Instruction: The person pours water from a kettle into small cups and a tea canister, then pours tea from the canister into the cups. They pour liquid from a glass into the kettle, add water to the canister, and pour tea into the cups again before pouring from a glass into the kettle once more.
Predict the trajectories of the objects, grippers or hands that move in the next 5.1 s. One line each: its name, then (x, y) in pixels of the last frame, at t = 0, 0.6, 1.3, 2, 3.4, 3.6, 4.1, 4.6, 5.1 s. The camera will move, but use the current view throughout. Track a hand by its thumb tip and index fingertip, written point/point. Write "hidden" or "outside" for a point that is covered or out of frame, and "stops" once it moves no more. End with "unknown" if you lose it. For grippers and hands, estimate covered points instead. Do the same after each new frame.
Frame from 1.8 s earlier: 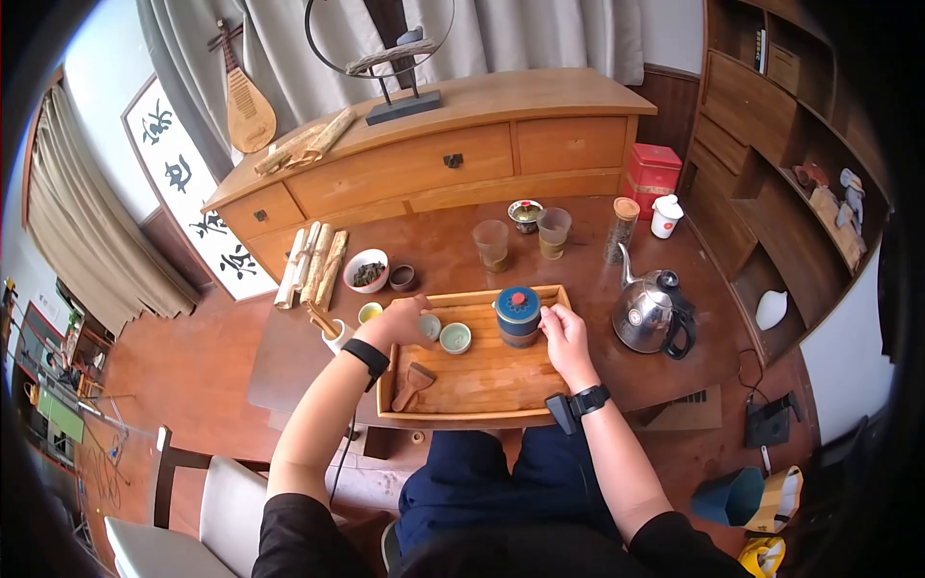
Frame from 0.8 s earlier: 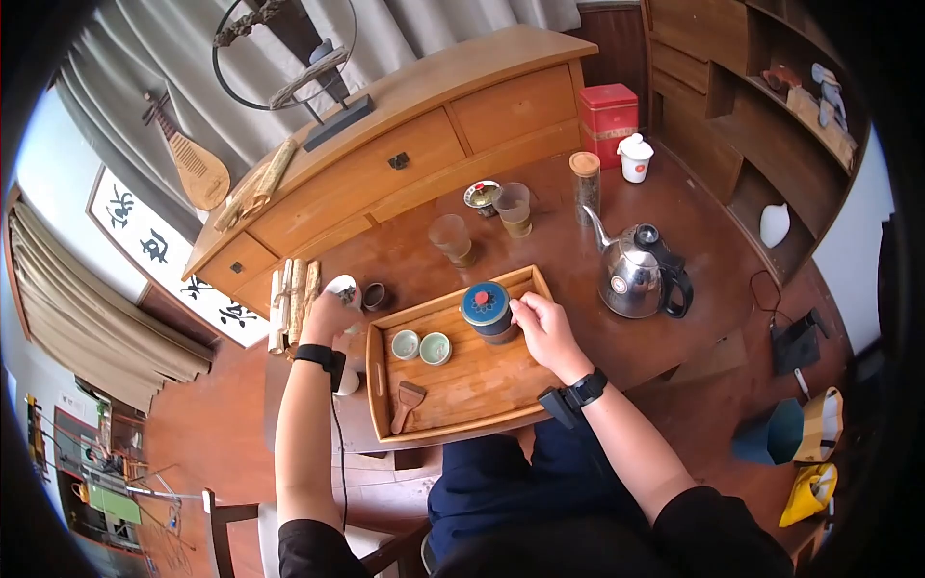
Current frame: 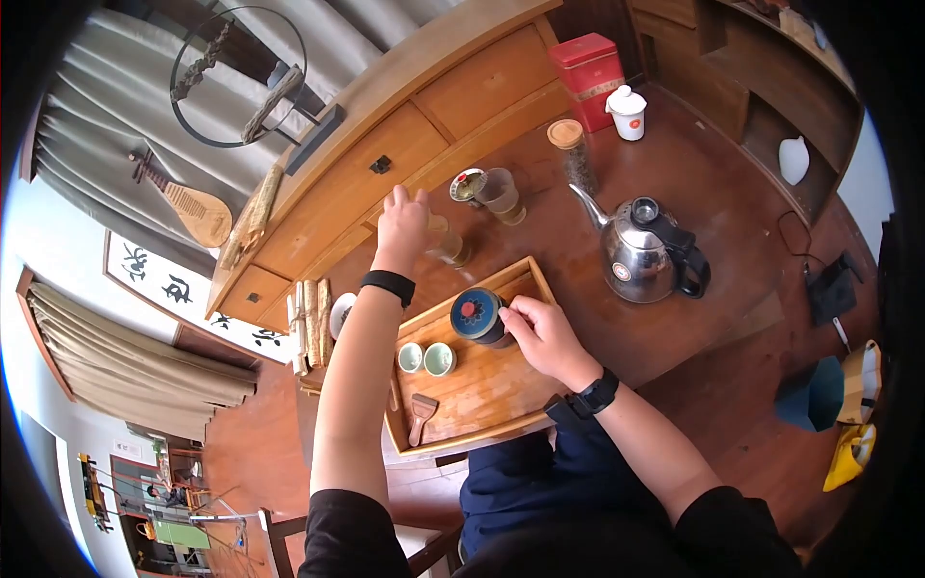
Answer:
small pale green teacup: (431, 227) (381, 240) (423, 331) (430, 329) stops
blue ceramic teapot: (483, 321) (483, 321) (483, 321) (483, 321) (483, 321) (483, 321) (483, 324) (412, 338) (399, 339)
blue teapot lid with red knob: (473, 312) (473, 312) (473, 312) (473, 312) (473, 312) (473, 312) (472, 311) (389, 330) (382, 342)
left hand: (426, 227)/(420, 204) (393, 252)/(375, 225) (434, 334)/(409, 329) (440, 328)/(412, 330) (338, 331)/(355, 340) (335, 335)/(353, 342) (326, 341)/(346, 342) stops
right hand: (503, 314)/(510, 326) (500, 315)/(512, 328) (502, 311)/(514, 326) (502, 310)/(515, 328) (486, 311)/(495, 295) (456, 348)/(448, 292) (462, 341)/(456, 297) (393, 358)/(377, 320) (394, 356)/(374, 339)

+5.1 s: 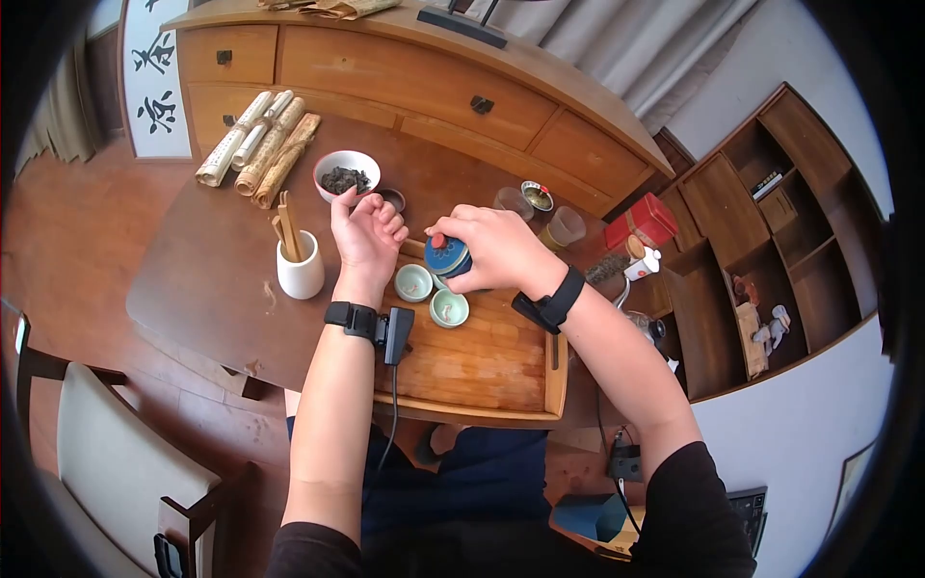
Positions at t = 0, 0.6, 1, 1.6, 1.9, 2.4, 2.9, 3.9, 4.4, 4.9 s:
blue ceramic teapot: (454, 262) (437, 266) (435, 268) (425, 275) (437, 264) (473, 259) (463, 266) (528, 315) (519, 322) (521, 325)
blue teapot lid with red knob: (445, 251) (426, 263) (424, 265) (417, 272) (426, 257) (464, 251) (454, 263) (548, 299) (542, 314) (550, 314)
right hand: (453, 276)/(447, 242) (448, 280)/(425, 253) (447, 281)/(423, 254) (446, 287)/(423, 256) (446, 277)/(428, 245) (478, 271)/(463, 241) (478, 274)/(457, 252) (534, 323)/(557, 281) (534, 339)/(560, 295) (551, 340)/(569, 294)

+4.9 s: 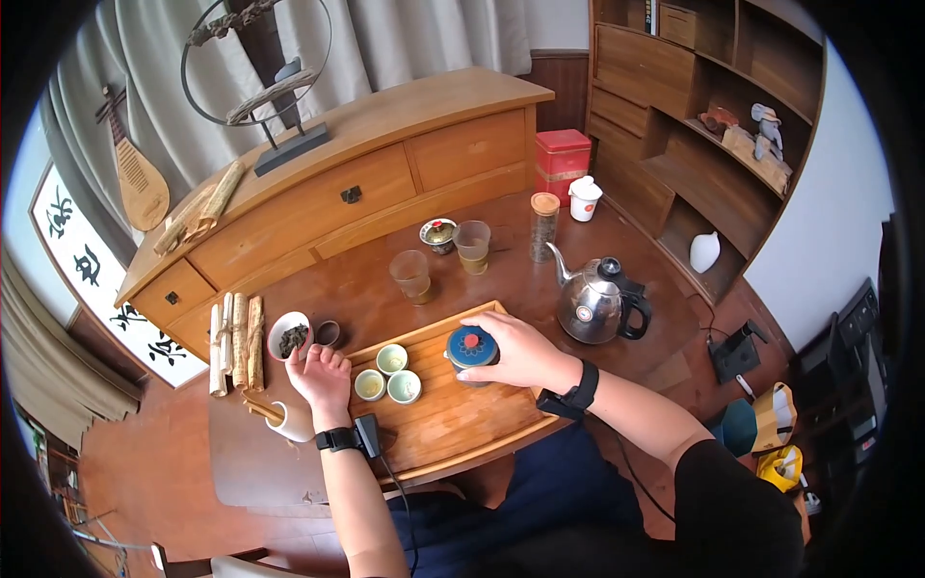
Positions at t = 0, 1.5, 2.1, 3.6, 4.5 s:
steel gooseneck kettle: (596, 302) (609, 295) (619, 290) (624, 296) (618, 302)
clear ribbed glass: (412, 276) (412, 276) (412, 277) (594, 255) (614, 268)
left hand: (292, 346)/(314, 353) (366, 295)/(367, 295) (423, 279)/(394, 264) (587, 282)/(597, 236) (609, 261)/(627, 252)
right hand: (467, 376)/(468, 322) (655, 264)/(656, 254) (667, 277)/(665, 265) stops

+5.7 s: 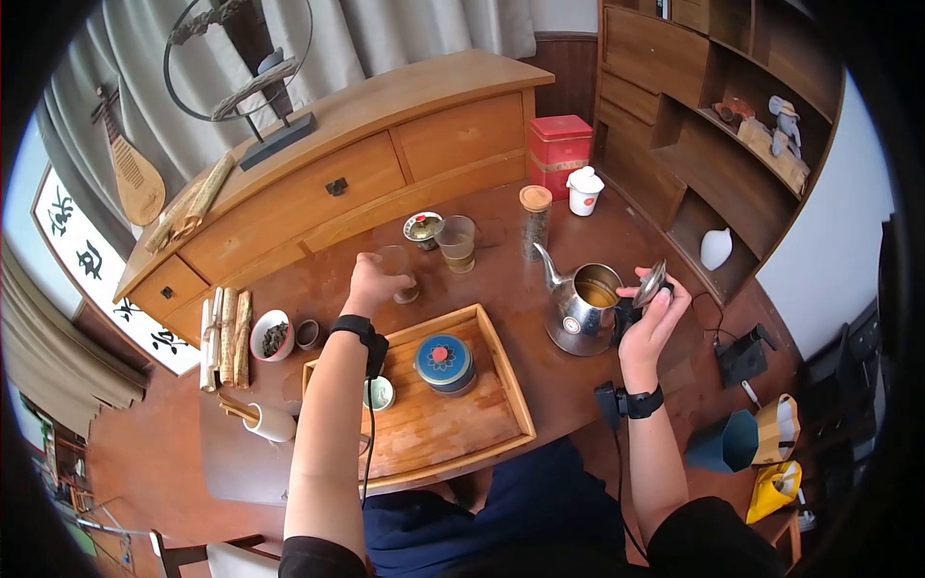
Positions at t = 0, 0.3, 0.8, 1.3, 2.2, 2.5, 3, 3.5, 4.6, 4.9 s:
blue teapot lid with red knob: (441, 357) (441, 357) (441, 357) (441, 357) (450, 358) (444, 350) (356, 324) (359, 332) (352, 326) (354, 326)
steel gooseneck kettle: (587, 311) (584, 313) (575, 316) (574, 318) (574, 316) (574, 316) (574, 316) (574, 316) (544, 361) (523, 366)
left hand: (410, 281)/(375, 259) (413, 288)/(373, 258) (384, 315)/(348, 283) (385, 362)/(382, 342) (440, 361)/(437, 345) (433, 353)/(427, 341) (340, 329)/(353, 324) (340, 339)/(349, 331) (335, 335)/(340, 336) (335, 334)/(339, 335)
right hand: (665, 291)/(660, 274) (658, 285)/(656, 270) (602, 274)/(615, 260) (586, 277)/(600, 265) (584, 279)/(599, 267) (584, 279)/(599, 266) (583, 279)/(601, 266) (598, 283)/(623, 255) (584, 306)/(584, 299) (555, 312)/(559, 305)

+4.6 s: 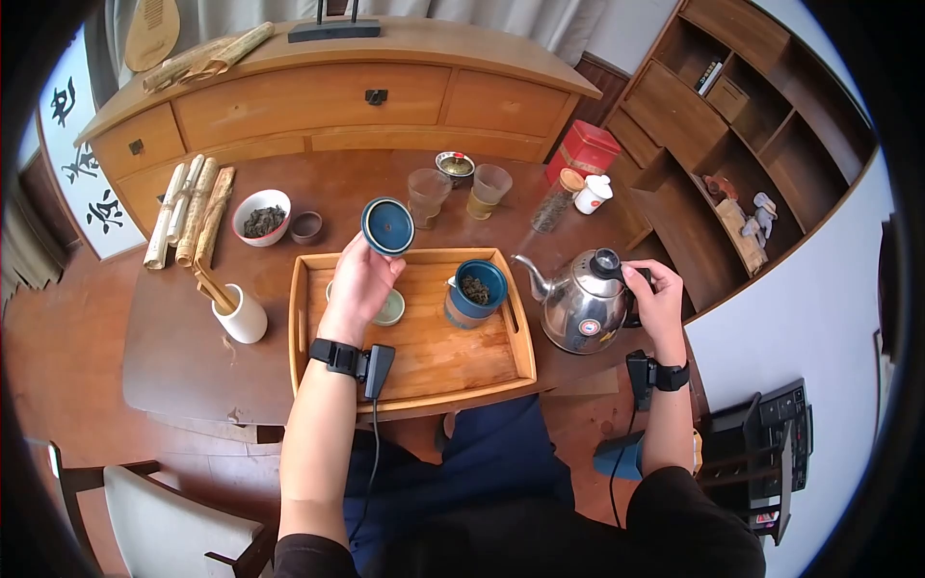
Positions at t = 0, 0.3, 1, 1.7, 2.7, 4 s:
steel gooseneck kettle: (587, 303) (579, 300) (581, 297) (585, 290) (587, 287) (585, 281)
right hand: (625, 270)/(622, 266) (611, 265)/(610, 262) (606, 259)/(610, 254) (605, 253)/(610, 246) (594, 255)/(606, 241) (591, 251)/(607, 233)

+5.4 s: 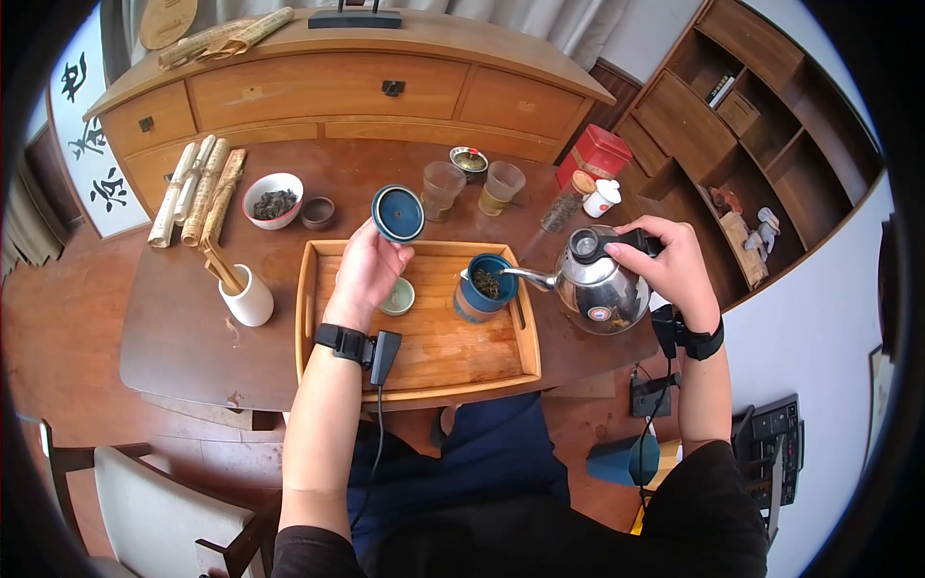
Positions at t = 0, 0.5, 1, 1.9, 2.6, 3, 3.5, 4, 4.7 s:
right hand: (613, 251)/(622, 236) (638, 246)/(636, 244) (657, 265)/(651, 269) (649, 266)/(646, 266) (613, 262)/(618, 256) (605, 257)/(616, 248) (596, 254)/(613, 239) (600, 264)/(618, 247) (631, 260)/(631, 258)

